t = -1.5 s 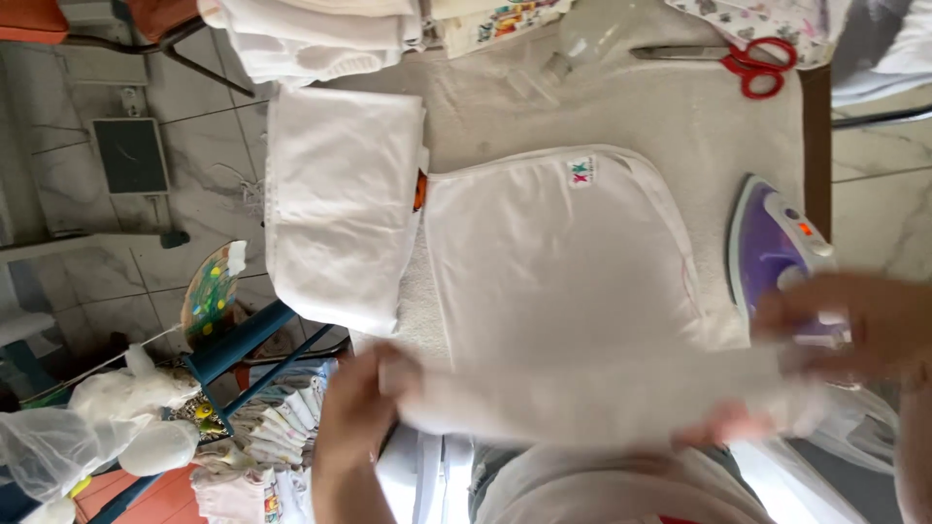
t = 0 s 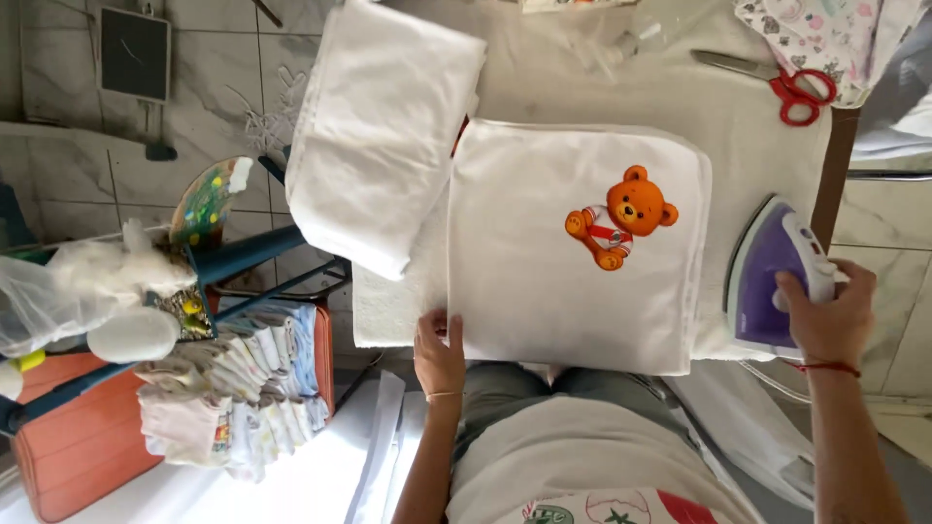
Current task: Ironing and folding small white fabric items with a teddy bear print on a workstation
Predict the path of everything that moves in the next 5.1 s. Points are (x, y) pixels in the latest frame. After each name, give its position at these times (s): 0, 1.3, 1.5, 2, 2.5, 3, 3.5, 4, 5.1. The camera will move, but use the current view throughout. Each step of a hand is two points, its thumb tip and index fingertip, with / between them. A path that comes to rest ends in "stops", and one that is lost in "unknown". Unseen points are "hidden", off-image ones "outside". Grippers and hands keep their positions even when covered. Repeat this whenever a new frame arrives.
purple and white iron: (779, 281) (544, 173) (526, 266) (733, 274) (793, 243) (808, 258) stops
white cloth with red-and-white-shirted teddy bear: (575, 247) (557, 256) (568, 248) (568, 248) (573, 247) (569, 249) (569, 248) (562, 246) (640, 205)
left hand: (456, 321)/(445, 319) (460, 341)/(445, 346) (459, 342)/(443, 345) (456, 343)/(446, 347) (475, 229)/(453, 228) (475, 256)/(461, 262) (475, 258)/(458, 266) (475, 255)/(459, 265) (453, 281)/(455, 284)
right hand: (783, 282)/(841, 272) (521, 179)/(523, 141) (494, 288)/(489, 248) (727, 257)/(762, 236) (764, 243)/(827, 212) (642, 277)/(650, 268) (677, 308)/(699, 297) (682, 330)/(688, 327) (818, 275)/(841, 265)

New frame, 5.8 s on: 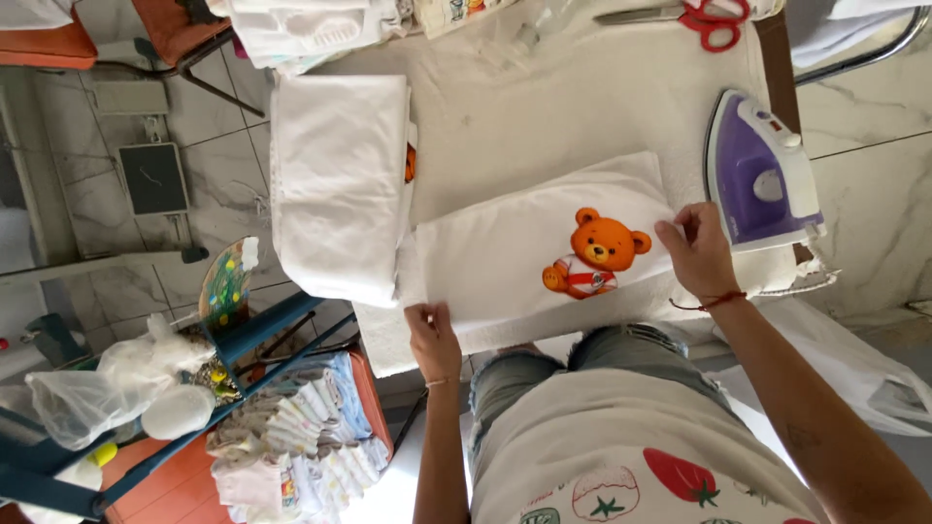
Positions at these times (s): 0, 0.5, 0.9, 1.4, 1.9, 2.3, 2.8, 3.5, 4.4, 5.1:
purple and white iron: (762, 173) (762, 173) (762, 173) (762, 173) (762, 173) (762, 173) (762, 173) (716, 188) (577, 247) (435, 273)
left hand: (440, 302)/(432, 308) (452, 270)/(449, 260) (458, 248)/(468, 235) (450, 227)/(435, 198) (451, 327)/(435, 313) (451, 329)/(442, 342) (494, 244)/(471, 207) (436, 348)/(429, 341) (434, 334)/(431, 344) (443, 332)/(438, 341)
right hand: (660, 220)/(681, 220) (648, 222)/(643, 207) (557, 248)/(536, 238) (576, 197)/(581, 152) (666, 254)/(688, 240) (682, 251)/(690, 253) (561, 218)/(553, 185) (719, 183)/(745, 153) (574, 258)/(571, 211) (444, 290)/(424, 262)

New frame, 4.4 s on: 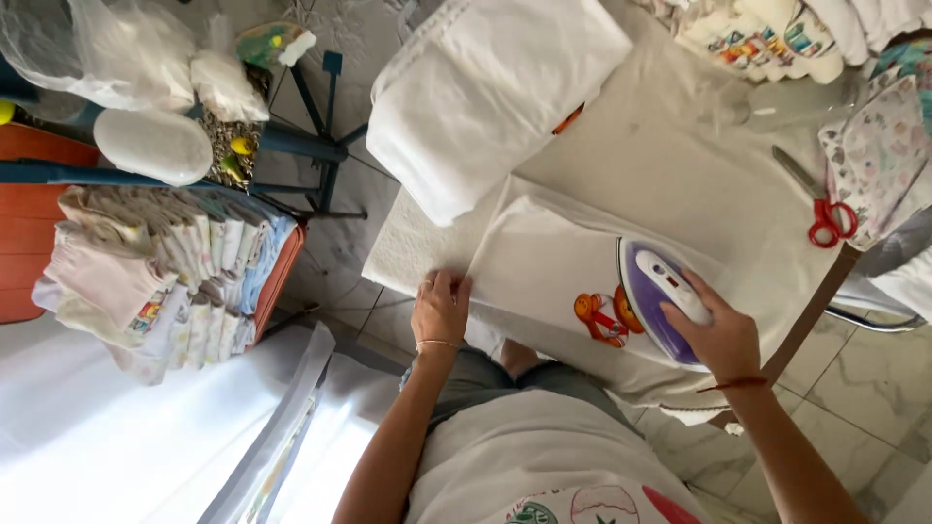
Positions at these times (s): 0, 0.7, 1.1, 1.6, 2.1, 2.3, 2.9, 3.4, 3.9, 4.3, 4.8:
purple and white iron: (670, 303) (555, 230) (538, 248) (749, 342) (751, 354) (762, 342) stops
white cloth with red-and-white-shirted teddy bear: (582, 269) (582, 269) (582, 269) (582, 269) (582, 269) (582, 269) (588, 277) (682, 190) (572, 274) (579, 273) (585, 270)
left hand: (470, 278)/(457, 284) (474, 282)/(458, 285) (477, 282)/(461, 286) (573, 310)/(588, 281) (515, 299)/(513, 258) (542, 278)/(527, 229) (566, 306)/(551, 310) (598, 222)/(574, 191) (537, 297)/(519, 293) (549, 249)/(529, 238) (603, 259)/(601, 212)
right hand: (660, 309)/(685, 271) (542, 251)/(547, 214) (533, 262)/(539, 224) (770, 341)/(796, 323) (783, 354)/(809, 347) (796, 343)/(867, 328) (603, 245)/(625, 229) (809, 245)/(808, 198) (635, 329)/(640, 322) (657, 262)/(671, 268) (634, 233)/(658, 200)

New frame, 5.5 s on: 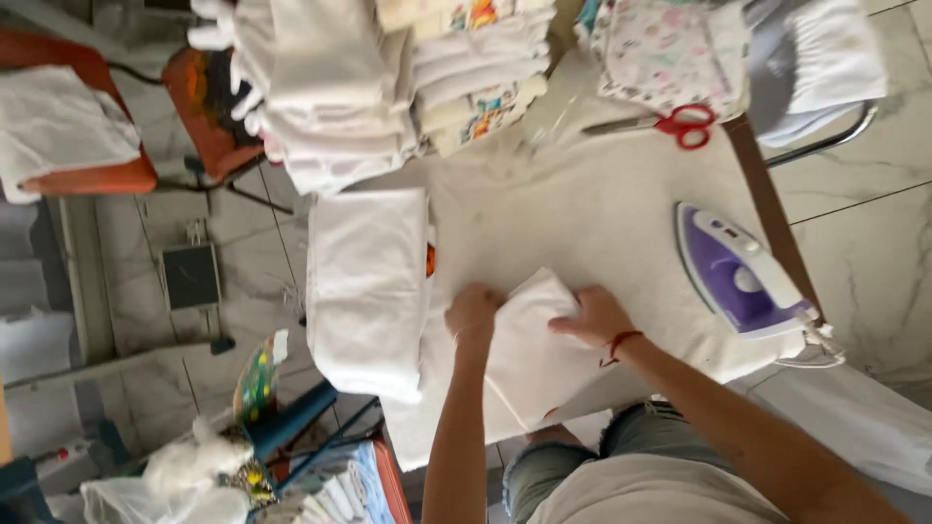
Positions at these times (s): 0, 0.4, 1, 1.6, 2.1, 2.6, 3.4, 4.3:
white cloth with red-and-white-shirted teddy bear: (542, 346) (546, 349) (530, 346) (528, 343) (526, 347) (620, 60) (650, 134) (650, 134)
white cloth with red-and-white-shirted teddy bear: (367, 288) (367, 288) (367, 288) (367, 288) (367, 288) (367, 288) (386, 289) (541, 314)
left hand: (500, 299)/(492, 301) (441, 369)/(446, 374) (445, 404)/(437, 391) (433, 390)/(435, 389) outside (419, 364)/(385, 339) (385, 403)/(401, 385) (495, 390)/(501, 382)
right hand: (542, 330)/(566, 317) (553, 335)/(556, 326) (549, 333)/(555, 306) (547, 333)/(554, 304) (551, 331)/(551, 311) (687, 90)/(670, 54) (517, 338)/(513, 297) (672, 343)/(648, 312)

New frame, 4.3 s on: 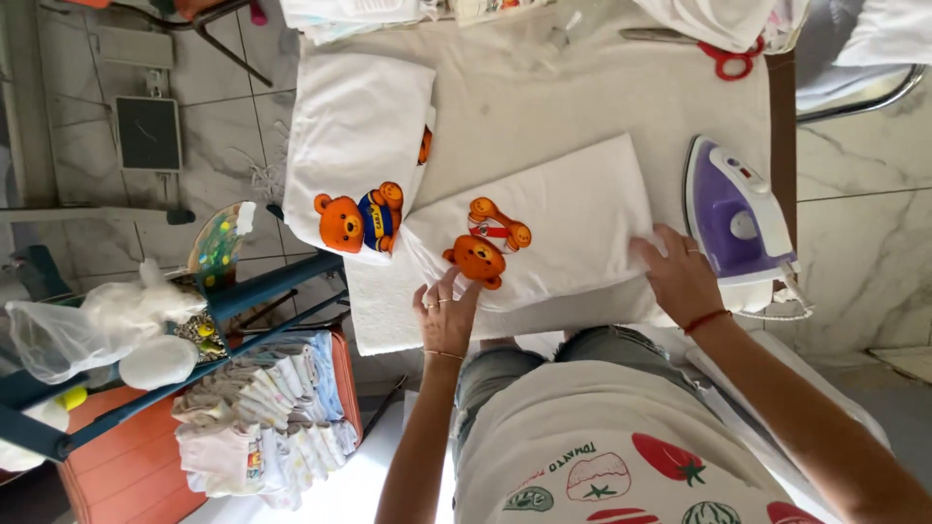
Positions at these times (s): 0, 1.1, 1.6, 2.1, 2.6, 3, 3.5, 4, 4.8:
purple and white iron: (737, 214) (737, 214) (737, 214) (737, 214) (737, 214) (736, 215) (707, 270) (623, 149) (582, 169)
white cloth with red-and-white-shirted teddy bear: (532, 226) (547, 218) (581, 116) (699, 278) (561, 252) (564, 219) (559, 181) (550, 182) (550, 182)
left hand: (472, 289)/(480, 282) (447, 236)/(444, 236) (381, 70)/(373, 61) (468, 507)/(470, 480) (510, 379)/(501, 386) (499, 272)/(492, 258) (503, 76)/(509, 61) (440, 319)/(433, 312) (457, 313)/(449, 321)
right hand: (654, 276)/(640, 241) (672, 190)/(675, 185) outside unknown

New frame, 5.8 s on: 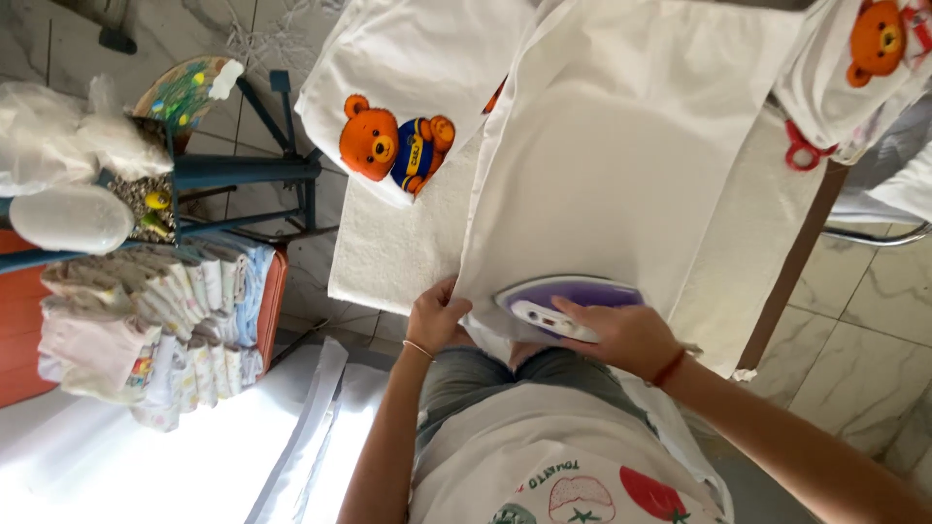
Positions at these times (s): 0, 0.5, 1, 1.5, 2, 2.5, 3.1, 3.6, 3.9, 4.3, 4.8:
purple and white iron: (575, 310) (653, 219) (583, 144) (553, 235) (616, 295) (684, 282) (617, 266) (567, 266) (555, 242) (615, 249) (585, 259)
left hand: (473, 301)/(467, 296) (450, 281)/(439, 273) (439, 278)/(428, 287) (442, 281)/(431, 285) (449, 278)/(435, 283) stops
right hand: (570, 333)/(563, 303) (651, 219)/(672, 192) (568, 159)/(582, 122) (528, 246)/(527, 220) (594, 308)/(595, 267) (691, 269)/(728, 255) (622, 250)/(655, 227) (559, 275)/(585, 234) (545, 254)/(577, 211) (618, 253)/(657, 225) (589, 261)/(622, 232)

